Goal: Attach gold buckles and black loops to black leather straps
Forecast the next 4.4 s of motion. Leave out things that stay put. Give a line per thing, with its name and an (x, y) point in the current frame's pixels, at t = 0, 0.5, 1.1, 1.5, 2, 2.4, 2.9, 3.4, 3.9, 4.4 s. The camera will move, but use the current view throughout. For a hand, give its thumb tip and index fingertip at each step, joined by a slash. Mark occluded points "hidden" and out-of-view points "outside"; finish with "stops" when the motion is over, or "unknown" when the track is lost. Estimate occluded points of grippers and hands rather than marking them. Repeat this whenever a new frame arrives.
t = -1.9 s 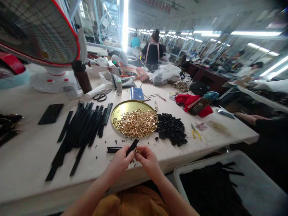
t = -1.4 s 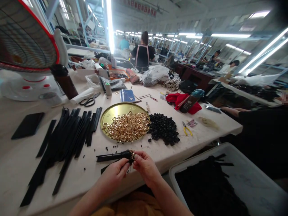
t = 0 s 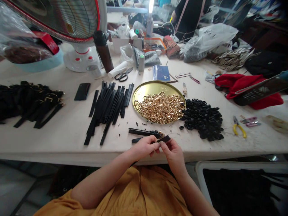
black leather strap: (154, 144) (158, 147) (156, 140) (161, 137) (162, 142) (161, 148) (160, 144) (157, 144) (156, 150) (157, 155)
gold buckle: (158, 140) (161, 145) (165, 139) hidden hidden hidden hidden hidden (169, 148) (169, 154)
small black loop: (181, 128) (181, 128) (181, 128) (178, 128) (171, 139) (167, 148) (164, 144) hidden hidden hidden
left hand: (161, 145)/(158, 148) (161, 151)/(160, 156) (163, 143)/(162, 147) (166, 137)/(164, 143) (168, 143)/(167, 148) (164, 151)/(163, 157) (159, 146)/(161, 141) (157, 146)/(159, 136) (160, 157)/(159, 152) (159, 161)/(160, 159)
right hand: (161, 141)/(163, 144) (164, 146)/(165, 147) (179, 132)/(177, 132) (177, 128)/(179, 129) (171, 138)/(173, 140) (170, 148)/(170, 145) (165, 144)/(163, 144) (168, 142)/(162, 145) (166, 149)/(167, 153) (164, 154)/(164, 150)

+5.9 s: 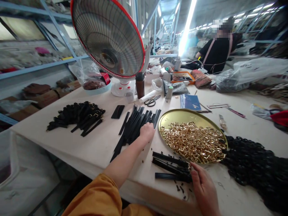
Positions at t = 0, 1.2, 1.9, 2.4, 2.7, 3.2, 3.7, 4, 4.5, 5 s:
black leather strap: hidden outside outside outside outside (197, 177) (188, 163) (193, 174) (184, 182) (186, 183)
small black loop: hidden hidden (226, 200) outside outside hidden hidden hidden hidden hidden
gold buckle: hidden hidden hidden hidden hidden hidden (211, 155) (208, 187) (198, 194) (199, 188)
left hand: (155, 130)/(153, 128) (202, 198)/(208, 192) (212, 214)/(210, 205) outside outside (199, 179)/(197, 184) (192, 164)/(190, 169) (207, 182)/(202, 180) (197, 189)/(194, 188) (202, 192)/(197, 194)
right hand: (192, 173)/(190, 165) (252, 173)/(253, 169) (229, 199)/(223, 200) outside/(222, 211) outside/(217, 211) (223, 166)/(220, 162) (217, 153)/(215, 156) (212, 182)/(207, 180) (200, 199)/(194, 181) (204, 189)/(198, 176)

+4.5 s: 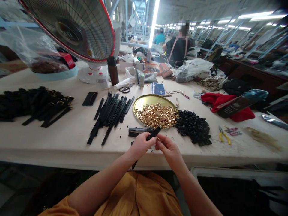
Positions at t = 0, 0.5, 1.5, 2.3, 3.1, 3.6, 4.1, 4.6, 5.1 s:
black leather strap: (149, 137) (150, 138) (151, 140) (153, 141) (154, 145) (155, 150) (157, 150) (159, 144) (157, 144)
gold buckle: (157, 140) (159, 139) (157, 144) (158, 144) (157, 142) (160, 148) (158, 148) (160, 142) (159, 142)
left hand: (156, 138)/(155, 140) (159, 138)/(157, 142) (155, 143)/(157, 143) (155, 145)/(155, 147) (158, 146)/(157, 149) (159, 151)/(157, 155) (159, 152)/(158, 156) (161, 146)/(159, 152) (160, 146)/(159, 151)
right hand: (157, 142)/(155, 135) (160, 138)/(158, 133) (155, 147)/(154, 137) (158, 147)/(156, 140) (159, 143)/(158, 144) (162, 146)/(160, 149) (161, 149)/(161, 150) (162, 144)/(162, 146) (163, 142)/(162, 147)

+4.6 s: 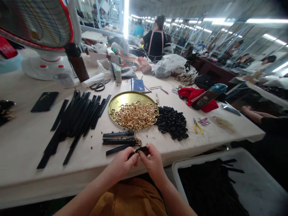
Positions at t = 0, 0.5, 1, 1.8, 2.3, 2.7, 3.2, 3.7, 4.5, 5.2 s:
black leather strap: (136, 152) (134, 152) (135, 157) (136, 156) (136, 156) (136, 157) (136, 156) (136, 156) (137, 143) (136, 150)
gold buckle: (137, 150) (137, 150) (137, 155) (135, 156) (138, 154) (139, 155) (136, 155) (137, 156) hidden hidden
left hand: (139, 155)/(136, 162) (136, 156)/(137, 161) (137, 159)/(135, 165) (134, 159)/(136, 161) (140, 159)/(137, 162) (137, 162)/(136, 161) (139, 160)/(136, 161) (136, 160)/(135, 163) (140, 143)/(140, 146) (138, 151)/(139, 154)
right hand: (140, 152)/(140, 154) (141, 150)/(140, 155) (139, 154)/(140, 157) (139, 153)/(140, 158) (141, 153)/(141, 158) (140, 153)/(140, 157) (137, 155)/(139, 158) (138, 157)/(139, 158) (169, 126)/(168, 126) (168, 127)/(167, 127)

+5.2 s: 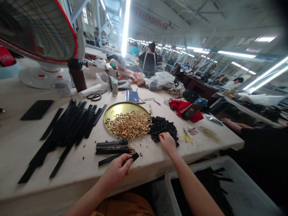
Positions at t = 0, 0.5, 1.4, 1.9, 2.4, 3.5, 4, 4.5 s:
black leather strap: (131, 158) (128, 161) (144, 164) (178, 203) (157, 205) outside outside (133, 206)
gold buckle: hidden hidden hidden hidden hidden outside outside (151, 204)
small black loop: hidden (157, 138) (151, 161) hidden hidden hidden hidden hidden
left hand: (133, 159)/(133, 162) (130, 161)/(130, 164) (146, 166)/(143, 173) unknown
right hand: (161, 136)/(161, 137) (159, 138)/(158, 135) (152, 161)/(151, 162) (193, 211)/(177, 190) (184, 208)/(164, 205) outside outside/(143, 214) (141, 202)/(141, 200)

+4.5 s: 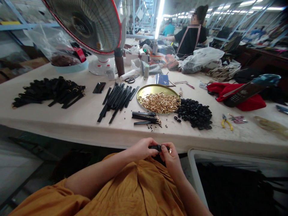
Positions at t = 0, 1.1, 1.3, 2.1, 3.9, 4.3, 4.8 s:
black leather strap: (156, 148) (150, 122) (152, 116) hidden hidden hidden hidden
bunch of buckled black straps: (146, 118) (146, 118) (146, 118) (145, 117) (67, 94) (67, 94) hidden
black leather strap: hidden hidden hidden hidden (101, 113) (101, 112) (139, 111)
left hand: (157, 153)/(158, 148) (150, 122)/(152, 120) (151, 115)/(153, 114) (151, 122)/(150, 125) (96, 98)/(96, 99) (109, 101)/(107, 102) (142, 113)/(140, 113)
right hand: (162, 146)/(162, 148) (155, 120)/(154, 120) (157, 114)/(158, 115) (157, 119)/(156, 119) unknown

